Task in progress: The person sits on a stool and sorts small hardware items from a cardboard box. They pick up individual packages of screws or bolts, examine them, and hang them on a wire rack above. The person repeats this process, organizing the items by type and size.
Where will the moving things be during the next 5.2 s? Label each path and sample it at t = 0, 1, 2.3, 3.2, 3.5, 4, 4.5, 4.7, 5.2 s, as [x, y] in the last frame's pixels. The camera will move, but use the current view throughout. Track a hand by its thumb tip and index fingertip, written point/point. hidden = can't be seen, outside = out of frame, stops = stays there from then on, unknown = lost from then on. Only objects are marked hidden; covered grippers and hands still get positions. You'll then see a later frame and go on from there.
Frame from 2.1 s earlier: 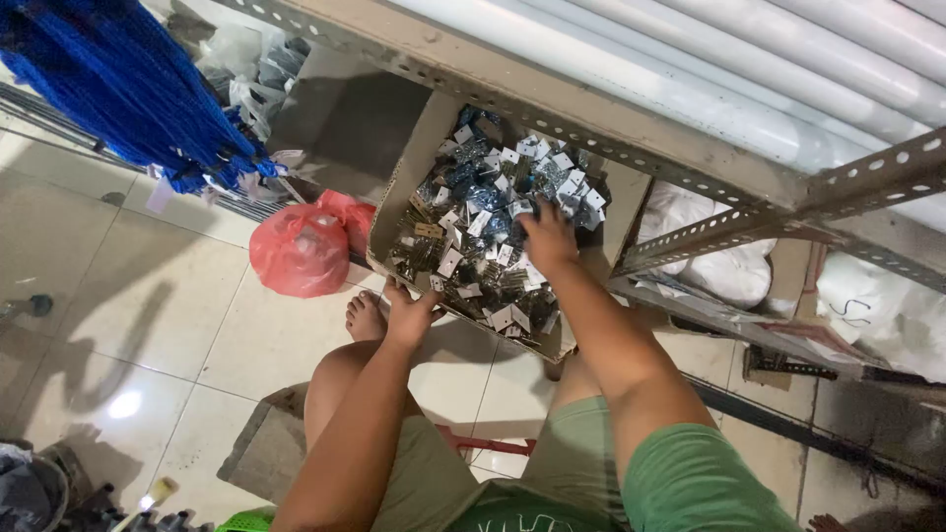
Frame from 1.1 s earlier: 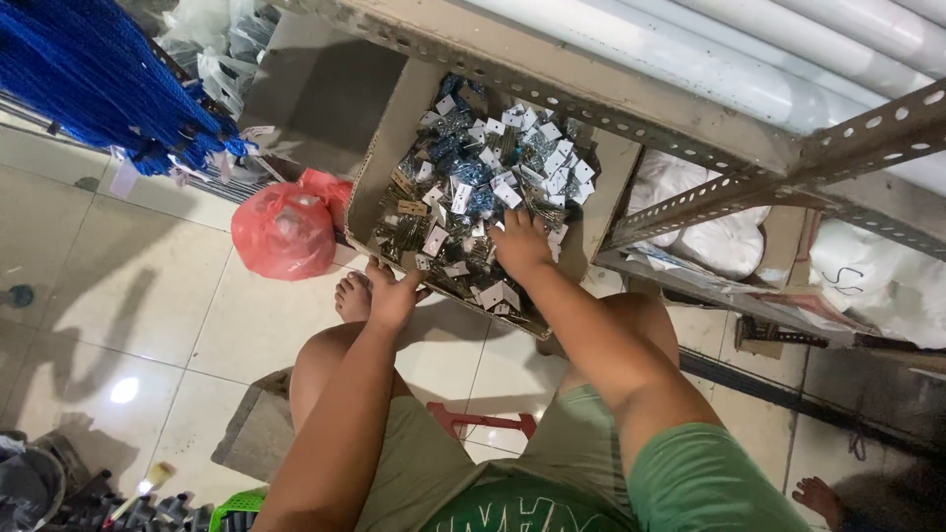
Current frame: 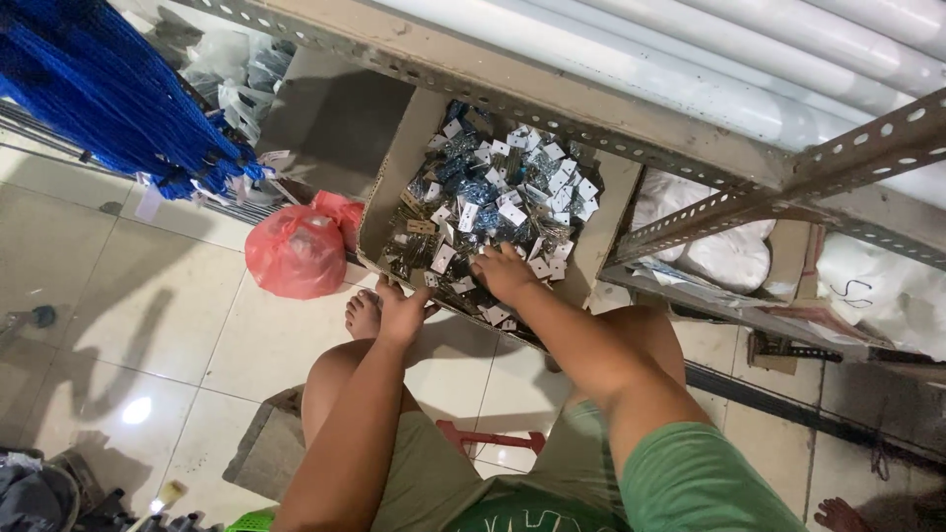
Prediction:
small packet of brass nuts with white label: hidden [530, 305] outside outside outside outside stops
left hand: [433, 289]/[383, 281] [530, 327]/[517, 306] outside outside outside [878, 128]/[809, 113] [433, 292]/[427, 296] stops
right hand: [483, 266]/[484, 267] [543, 317]/[543, 305] outside outside outside outside [551, 277]/[545, 265] [542, 287]/[538, 272] [525, 284]/[527, 268]

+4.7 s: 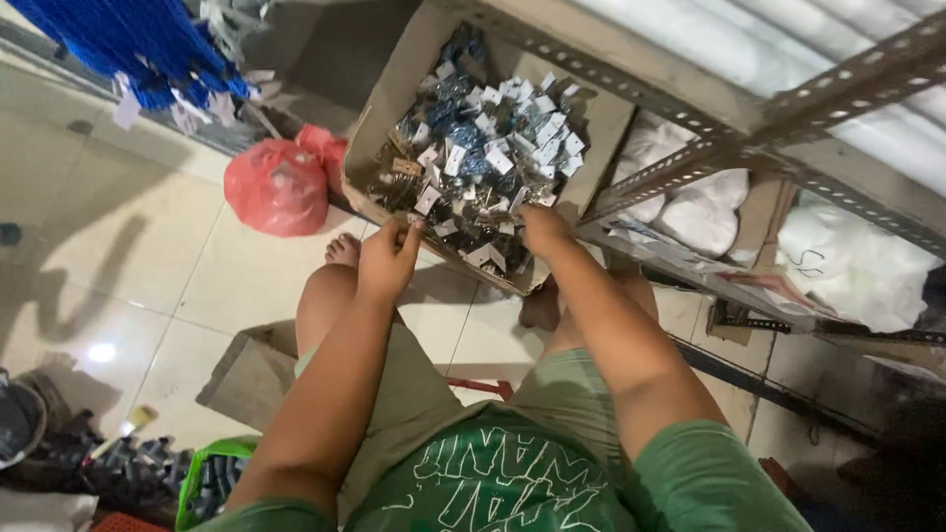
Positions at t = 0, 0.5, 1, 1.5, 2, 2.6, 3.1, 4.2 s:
packet of brass bolts with white label: hidden hidden [508, 226] [521, 272] [597, 312] [928, 385] outside outside
left hand: [416, 223]/[412, 233] [420, 219]/[416, 231] [441, 233]/[436, 234] [517, 279]/[508, 264] [587, 309]/[571, 315] [908, 426]/[899, 406] [808, 417]/[808, 405] [640, 369]/[632, 358]
right hand: [523, 235]/[520, 221] [507, 231]/[510, 216] [515, 226]/[512, 216] [525, 262]/[526, 249] [612, 316]/[614, 314] outside outside outside

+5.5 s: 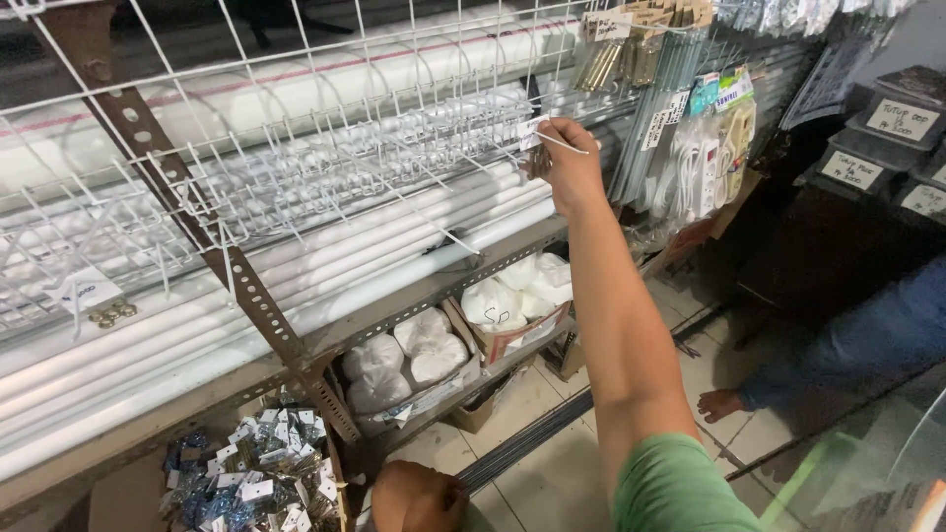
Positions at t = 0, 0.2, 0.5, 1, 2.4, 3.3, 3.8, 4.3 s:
packet of brass bolts with white label: [535, 149] [521, 144] [522, 149] [533, 124] [572, 51] [560, 45] hidden hidden
right hand: [542, 120]/[543, 134] [531, 118]/[533, 126] [529, 136]/[536, 116] [550, 104]/[546, 97] [593, 15]/[585, 18] [567, 31]/[572, 27] [567, 171]/[575, 163] [381, 422]/[374, 418]

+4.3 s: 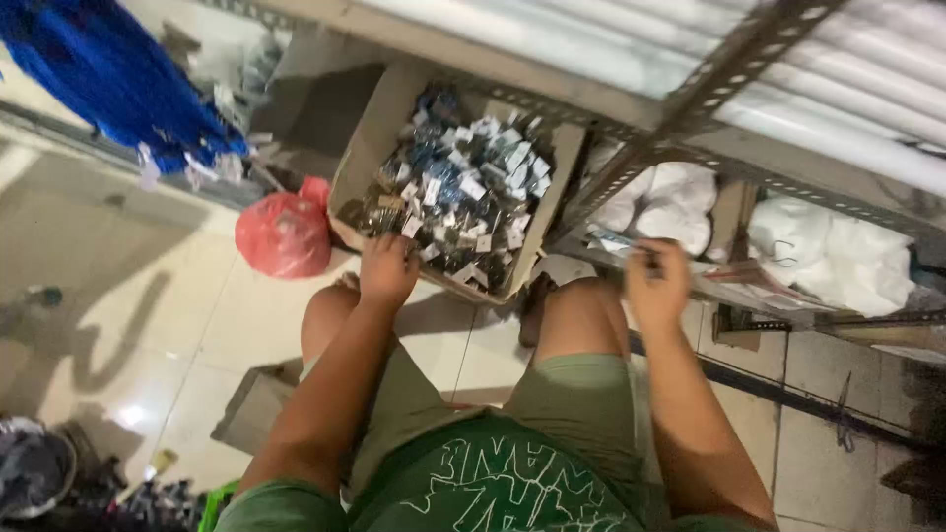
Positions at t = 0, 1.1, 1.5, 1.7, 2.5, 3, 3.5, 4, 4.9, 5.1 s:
packet of long thin brass bolts with white label: hidden hidden [446, 248] [460, 232] [474, 246] [534, 257] [703, 277] [898, 222] outside outside
left hand: [416, 255]/[411, 245] [414, 255]/[408, 260] [414, 256]/[409, 261] [414, 257]/[409, 258] [464, 233]/[456, 230] [535, 228]/[532, 238] [748, 270]/[748, 263] [866, 283]/[835, 290] outside outside
right hand: [637, 251]/[641, 244] [438, 238]/[443, 244] [450, 254]/[449, 247] [462, 231]/[469, 222] [488, 268]/[475, 268] [544, 280]/[545, 263] [729, 257]/[729, 268] outside outside outside

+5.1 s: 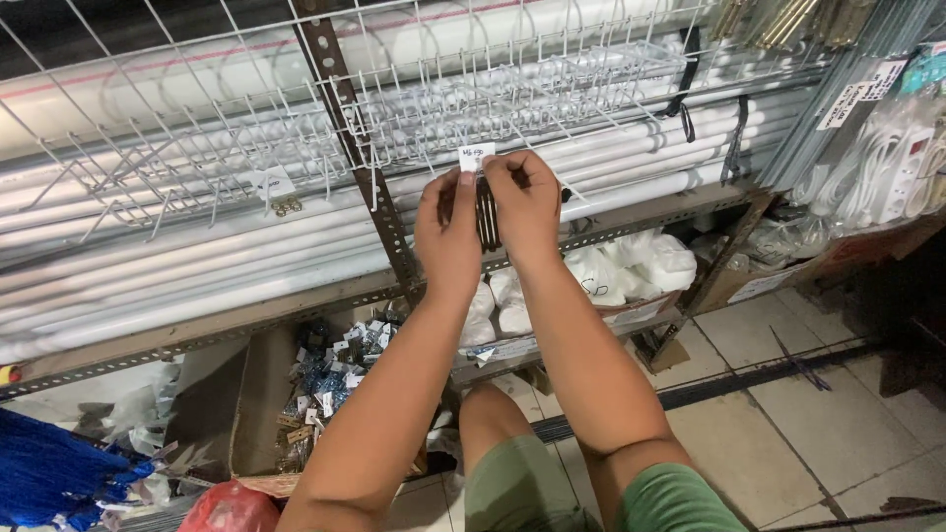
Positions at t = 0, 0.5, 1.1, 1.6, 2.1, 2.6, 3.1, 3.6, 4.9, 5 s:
packet of long thin brass bolts with white label: [483, 198] [483, 192] [470, 175] [451, 158] stops
packet of screws with wide handwritten label: hidden hidden hidden hidden hidden hidden hidden [296, 419] [356, 355] [362, 355]
left hand: [466, 179]/[469, 178] [464, 171]/[472, 172] [448, 155]/[455, 174] [447, 231]/[436, 228] [285, 478]/[276, 474] [273, 483]/[263, 497] [282, 485]/[279, 492] [275, 481]/[273, 483] [313, 351]/[319, 347] [316, 349]/[323, 345]
right hand: [490, 160]/[487, 166] [491, 161]/[488, 170] [471, 146]/[475, 152] [474, 212]/[490, 202] [384, 417]/[384, 402] [337, 440]/[325, 438] [272, 448]/[292, 440] [285, 415]/[302, 404] [383, 384]/[396, 377] [388, 384]/[400, 378]

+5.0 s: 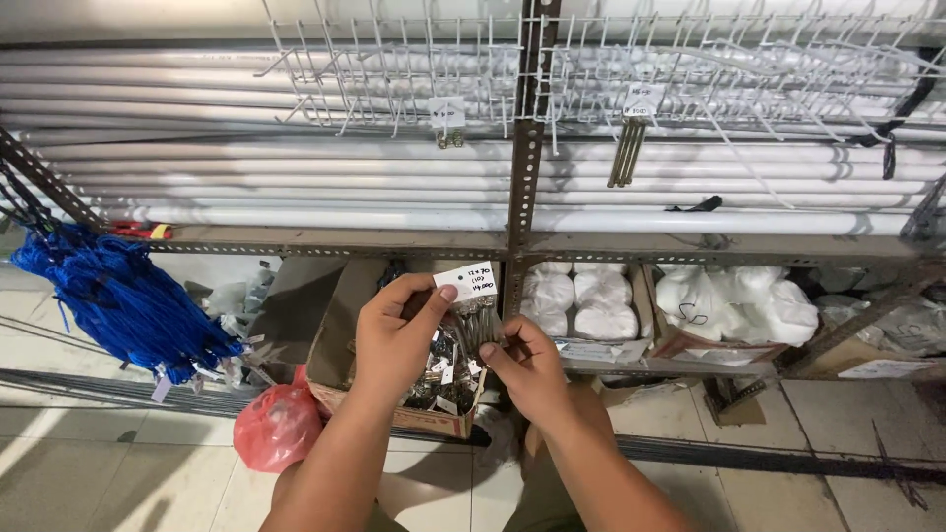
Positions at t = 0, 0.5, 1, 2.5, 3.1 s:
packet of screws with wide handwritten label: [473, 309] [496, 326] [516, 337] [521, 337] [577, 325]
left hand: [442, 290]/[446, 287] [478, 306]/[477, 301] [514, 320]/[472, 346] [494, 311]/[508, 317] [554, 376]/[555, 368]
right hand: [485, 345]/[495, 343] [508, 319]/[515, 318] [529, 321]/[534, 321] [551, 310]/[547, 319] [606, 303]/[607, 296]

